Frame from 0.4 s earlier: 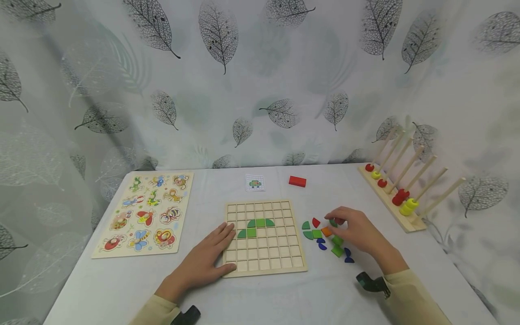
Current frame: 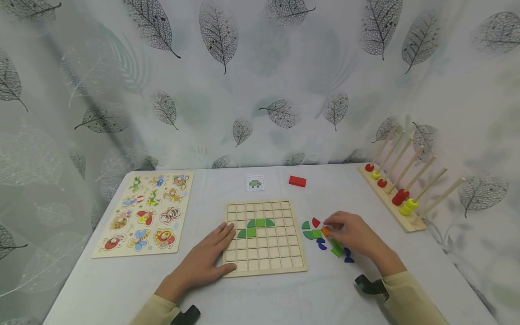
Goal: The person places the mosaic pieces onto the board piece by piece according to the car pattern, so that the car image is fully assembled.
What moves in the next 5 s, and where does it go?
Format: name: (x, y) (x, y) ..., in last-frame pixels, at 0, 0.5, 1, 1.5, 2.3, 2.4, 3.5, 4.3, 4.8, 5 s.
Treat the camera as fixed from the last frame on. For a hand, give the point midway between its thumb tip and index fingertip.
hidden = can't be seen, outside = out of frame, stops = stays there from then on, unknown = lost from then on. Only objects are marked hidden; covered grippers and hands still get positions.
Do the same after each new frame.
orange square mosaic piece: (327, 231) (326, 230) (325, 230) (325, 229) (321, 224) (321, 224) (311, 223) (302, 224) (296, 224) (294, 224)
right hand: (327, 230) (326, 233) (325, 233) (324, 232) (322, 228) (321, 228) (310, 226) (303, 226) (296, 226) (294, 227)

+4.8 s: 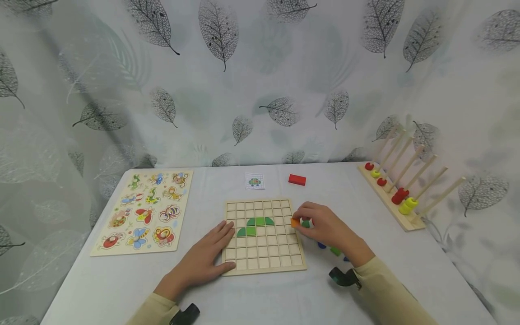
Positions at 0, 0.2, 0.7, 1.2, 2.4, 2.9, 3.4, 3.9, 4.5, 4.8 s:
orange square mosaic piece: (296, 223) (294, 223) (288, 223) (282, 223) (269, 224) (265, 226) (262, 227) stops
right hand: (296, 225) (294, 226) (288, 226) (282, 226) (269, 227) (265, 228) (262, 229) (261, 231) stops

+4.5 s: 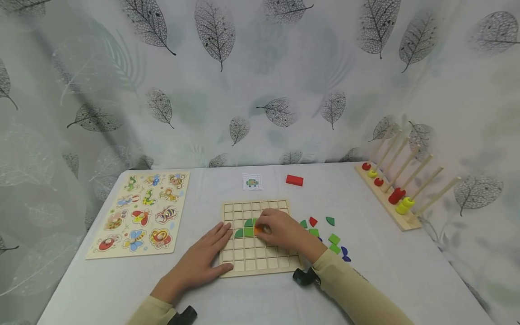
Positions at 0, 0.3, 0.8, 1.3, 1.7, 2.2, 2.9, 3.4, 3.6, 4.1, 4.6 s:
right hand: (258, 233) (259, 234) (259, 234) (259, 233) (261, 231) (269, 225) (285, 219) (295, 217) (301, 216) (312, 217) (314, 221)

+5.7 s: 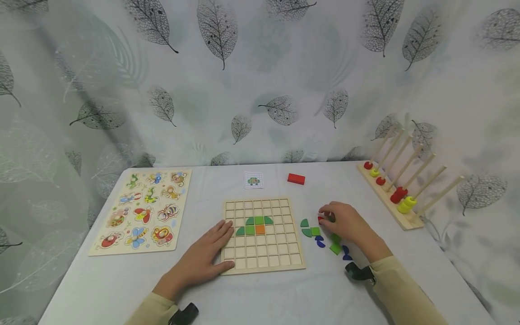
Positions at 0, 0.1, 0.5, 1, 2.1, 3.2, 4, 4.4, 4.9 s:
red quarter-circle mosaic piece: (320, 219) (320, 219) (321, 220) (319, 217) (308, 214) (290, 217) (279, 220) (276, 223) (272, 225)
right hand: (321, 220) (322, 220) (321, 223) (318, 221) (308, 218) (290, 221) (280, 224) (276, 226) (272, 228)

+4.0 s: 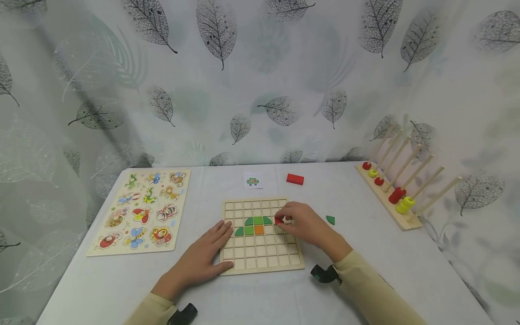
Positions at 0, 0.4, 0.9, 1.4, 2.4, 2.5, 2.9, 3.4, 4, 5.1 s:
red quarter-circle mosaic piece: (278, 220) (275, 223) (271, 225) (269, 226) stops
right hand: (279, 224) (275, 227) (271, 228) (269, 231) (268, 231) (268, 231) (269, 231) (277, 225) (290, 217) (305, 221)

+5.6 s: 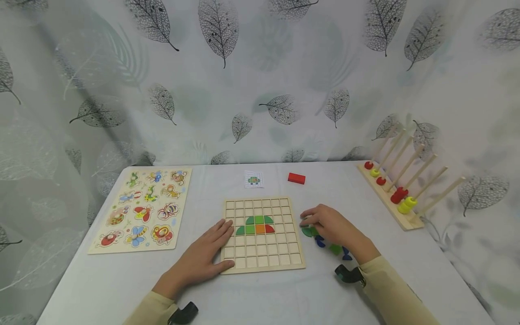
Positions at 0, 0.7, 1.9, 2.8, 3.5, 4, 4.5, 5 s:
green quarter-circle mosaic piece: (304, 223) (304, 222) (303, 220) (301, 218) (298, 217) (296, 218) (292, 219) (289, 219)
right hand: (309, 226) (306, 225) (305, 224) (303, 222) (300, 221) (298, 221) (294, 222) (292, 222)

